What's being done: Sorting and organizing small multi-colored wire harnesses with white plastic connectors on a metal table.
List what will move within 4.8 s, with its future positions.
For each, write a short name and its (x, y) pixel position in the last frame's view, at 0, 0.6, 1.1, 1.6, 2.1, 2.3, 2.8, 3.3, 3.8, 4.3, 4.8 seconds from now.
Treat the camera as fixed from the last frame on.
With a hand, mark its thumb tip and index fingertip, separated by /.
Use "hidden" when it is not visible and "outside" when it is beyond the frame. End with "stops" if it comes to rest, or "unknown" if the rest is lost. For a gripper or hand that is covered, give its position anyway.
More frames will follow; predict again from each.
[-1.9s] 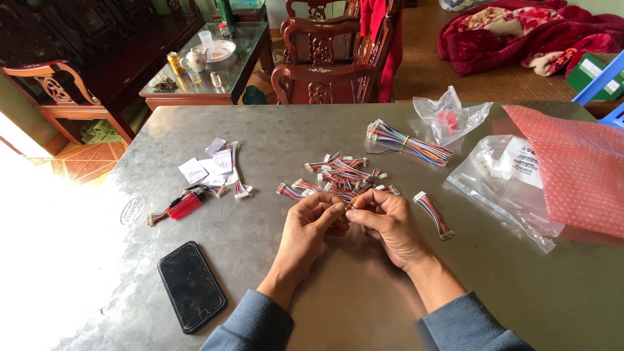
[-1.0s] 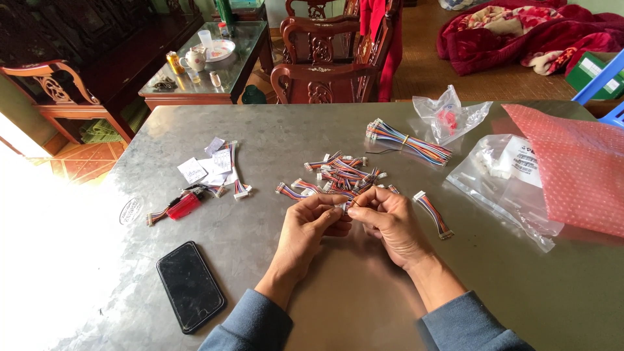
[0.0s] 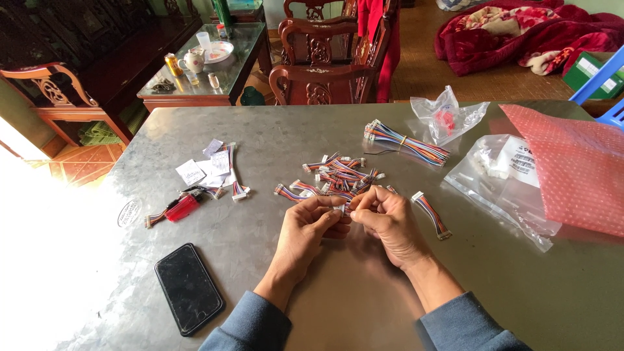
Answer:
multi-colored wire harness with white connectors: (350, 206) (350, 205) (422, 202) hidden hidden hidden (427, 215) stops
multi-colored wire harness with loose ends: hidden hidden (354, 207) (353, 206) (354, 196) (358, 187) (362, 189) (337, 189) (344, 191) (353, 196) (371, 192)
left hand: (340, 213)/(345, 200) (339, 212)/(345, 200) (304, 216)/(298, 183) (308, 220)/(306, 196) (323, 216)/(321, 210) (321, 215)/(321, 210) (353, 222)/(355, 210) (334, 206)/(337, 202) (342, 213)/(344, 211) (349, 220)/(351, 218) (361, 236)/(352, 225)
right hand: (354, 216)/(360, 213) (349, 213)/(356, 210) (414, 200)/(419, 199) (376, 215)/(380, 208) (378, 199)/(382, 194) (374, 199)/(381, 199) (357, 204)/(363, 211) (346, 208)/(348, 204) (347, 205)/(348, 210) (352, 198)/(356, 205) (367, 185)/(366, 187)

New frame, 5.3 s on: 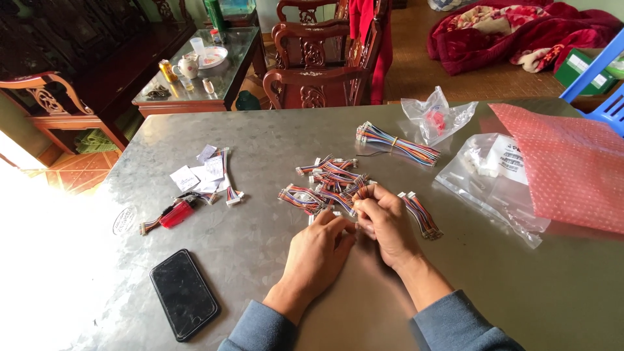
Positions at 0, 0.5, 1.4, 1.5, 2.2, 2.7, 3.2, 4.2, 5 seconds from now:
multi-colored wire harness with loose ends: (361, 193) (360, 196) (347, 204) (346, 205) (344, 199) (343, 196) (344, 193) stops
small white plastic connector housing: (338, 214) (337, 213) (330, 205) (330, 205) (331, 198) stops
left hand: (350, 235)/(352, 235) (332, 218)/(337, 209) (330, 206)/(332, 198) (330, 207)/(332, 199) (333, 200)/(335, 195) (331, 200)/(336, 191) (332, 203)/(336, 189) (331, 192)/(332, 188) (330, 193)/(333, 190)
right hand: (358, 205)/(358, 204) (351, 205)/(352, 202) (334, 217)/(338, 214) (333, 217)/(337, 214) (336, 204)/(337, 204) (336, 203)/(333, 203) (343, 201)/(342, 200) (333, 200)/(337, 196) (331, 199)/(337, 195)

